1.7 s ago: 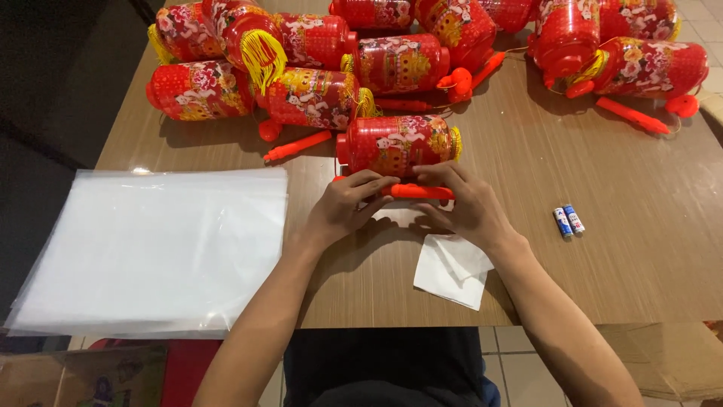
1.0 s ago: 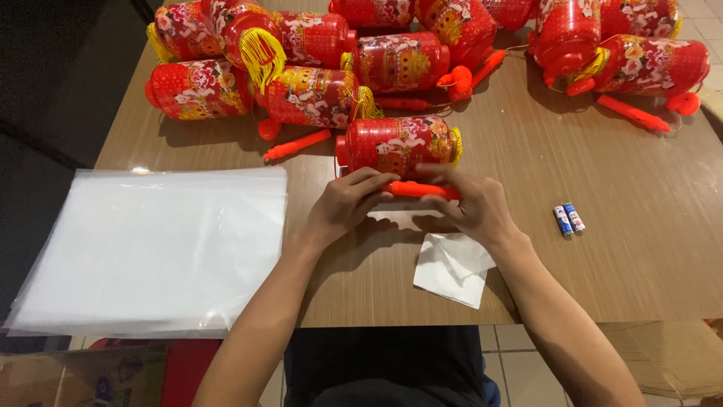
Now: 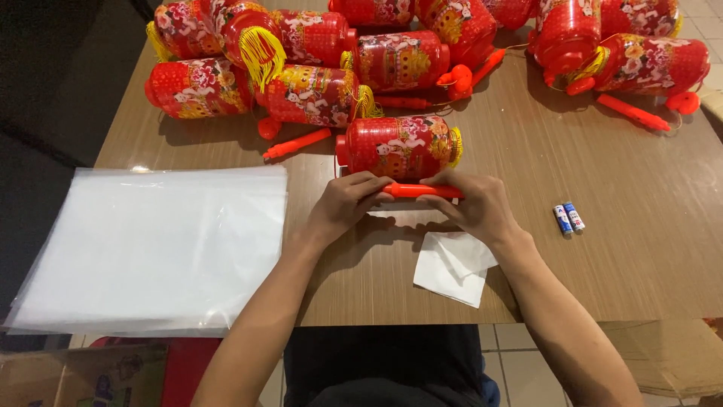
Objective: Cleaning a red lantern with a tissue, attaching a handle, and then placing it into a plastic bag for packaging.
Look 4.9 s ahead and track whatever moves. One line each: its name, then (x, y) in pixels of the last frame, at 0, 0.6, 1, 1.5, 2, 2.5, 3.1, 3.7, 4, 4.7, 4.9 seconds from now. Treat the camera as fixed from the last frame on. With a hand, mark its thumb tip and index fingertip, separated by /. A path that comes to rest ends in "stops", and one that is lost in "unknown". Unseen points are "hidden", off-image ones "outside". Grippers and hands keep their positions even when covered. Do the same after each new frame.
red floral lantern: (399, 145) (399, 145) (399, 145) (399, 145) (399, 145) (399, 145) (399, 145) (381, 149) (395, 122) (504, 48) (441, 75)
orange-red lantern handle: (421, 191) (421, 194) (409, 209) (409, 219) (409, 219) (409, 219) (409, 219) (409, 219) (400, 204) (545, 282) (486, 229)
clear plastic bag: (158, 250) (158, 250) (158, 250) (158, 250) (158, 250) (164, 257) (255, 254) (289, 161) (284, 163) (276, 178) (290, 191)
left hand: (388, 192)/(393, 179) (389, 200)/(392, 184) (386, 190)/(383, 165) (265, 218)/(262, 201) (175, 291)/(168, 266) (184, 279)/(183, 280) (218, 254)/(218, 257) (212, 197)/(219, 207) (205, 197)/(210, 203) (198, 211)/(207, 211) (208, 221)/(214, 217)
right hand: (421, 195)/(424, 181) (422, 193)/(423, 198) (410, 219)/(414, 200) (413, 201)/(413, 195) (292, 266)/(280, 247) (272, 232)/(273, 209) (329, 217)/(332, 169) (385, 193)/(375, 119) (386, 169)/(390, 90) (517, 127)/(604, 42) (468, 123)/(512, 35)

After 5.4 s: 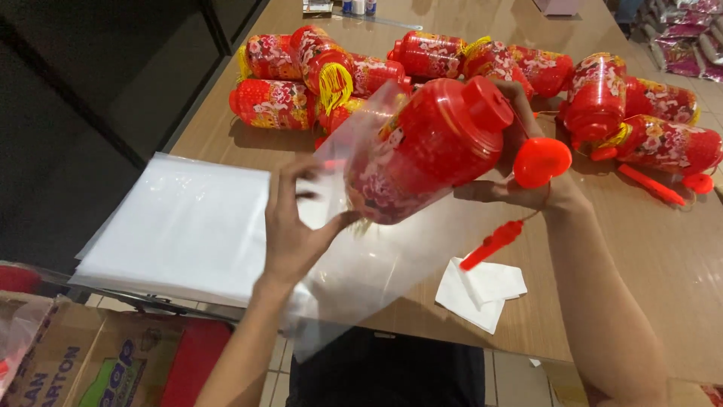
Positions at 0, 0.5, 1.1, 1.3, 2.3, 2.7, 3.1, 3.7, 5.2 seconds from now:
red floral lantern: (427, 149) (397, 201) (365, 178) (364, 183) (366, 197) (391, 199) (369, 189) (356, 183) (376, 192)
orange-red lantern handle: (491, 245) (466, 238) (429, 218) (415, 204) (484, 164) (495, 118) (431, 193) (408, 223) (422, 229)
clear plastic bag: (373, 232) (414, 246) (391, 228) (389, 234) (391, 241) (399, 238) (392, 231) (393, 208) (372, 138)
left hand: (366, 222)/(322, 164) (394, 244)/(395, 151) (380, 214)/(362, 135) (381, 222)/(363, 141) (377, 237)/(358, 149) (401, 249)/(379, 153) (387, 233)/(346, 144) (375, 225)/(323, 138) (350, 130)/(319, 119)
right hand: (457, 202)/(468, 87) (442, 216)/(411, 120) (452, 218)/(435, 180) (457, 209)/(444, 168) (485, 167)/(483, 133) (492, 99)/(512, 54) (468, 170)/(460, 142) (480, 173)/(507, 118) (448, 141)/(468, 85)

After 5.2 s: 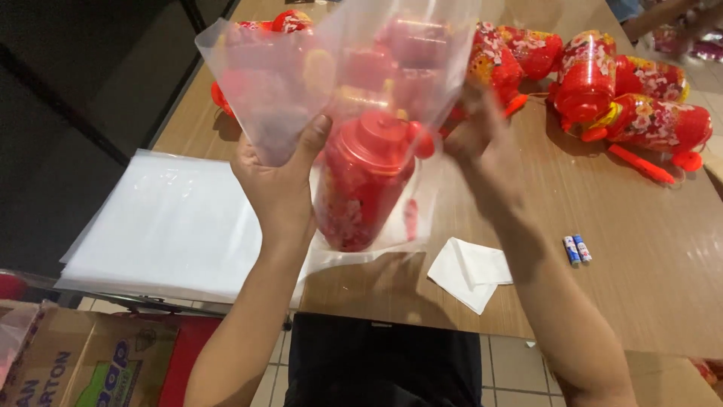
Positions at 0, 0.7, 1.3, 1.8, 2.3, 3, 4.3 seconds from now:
red floral lantern: (364, 181) (372, 188) (397, 162) (390, 166) (366, 146) (379, 163) (384, 180)
orange-red lantern handle: (411, 218) (425, 214) (446, 190) (446, 187) (428, 177) (427, 191) (417, 221)
clear plastic bag: (356, 124) (380, 129) (412, 107) (396, 109) (335, 105) (368, 117) (392, 124)
left hand: (332, 117)/(300, 106) (348, 111)/(321, 102) (368, 228)/(346, 158) (388, 218)/(352, 155) (368, 192)/(331, 154) (382, 216)/(343, 155) (323, 135)/(312, 142)
right hand: (436, 125)/(456, 66) (430, 121)/(436, 107) (471, 112)/(467, 104) (475, 106)/(460, 99) (444, 163)/(444, 117) (441, 163)/(444, 144) (446, 136)/(450, 134)

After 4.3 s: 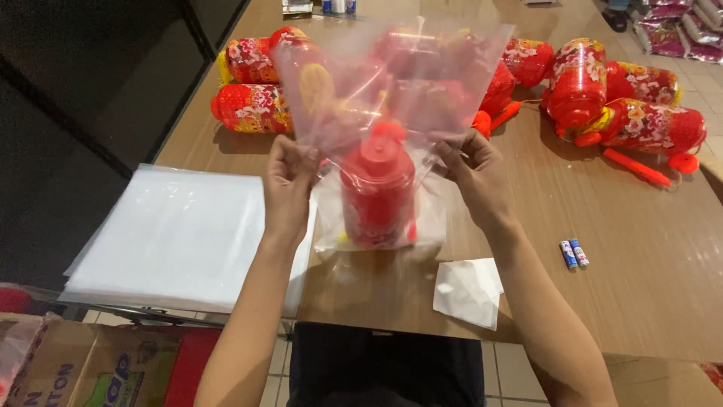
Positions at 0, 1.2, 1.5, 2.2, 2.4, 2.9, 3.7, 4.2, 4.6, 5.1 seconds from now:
red floral lantern: (377, 190) (379, 182) (375, 183) (375, 183) (378, 181) (380, 180) (376, 171) (241, 178) (60, 238) outside
orange-red lantern handle: (411, 230) (416, 213) (412, 209) (415, 204) (414, 208) (414, 210) (419, 199) (327, 223) (172, 211) outside
clear plastic bag: (384, 136) (381, 152) (384, 161) (383, 170) (384, 173) (380, 178) (378, 160) (264, 165) (78, 215) outside
left hand: (317, 147)/(307, 155) (357, 147)/(349, 130) (361, 142)/(352, 129) (357, 153)/(353, 141) (347, 173)/(353, 147) (310, 175)/(329, 186) (306, 183)/(317, 142) (203, 225)/(155, 180) outside outside
right hand: (438, 145)/(442, 144) (426, 144)/(428, 133) (417, 143)/(420, 131) (423, 155)/(411, 146) (437, 157)/(419, 139) (455, 157)/(426, 176) (424, 161)/(423, 167) (378, 190)/(344, 129) (240, 226)/(208, 163) outside

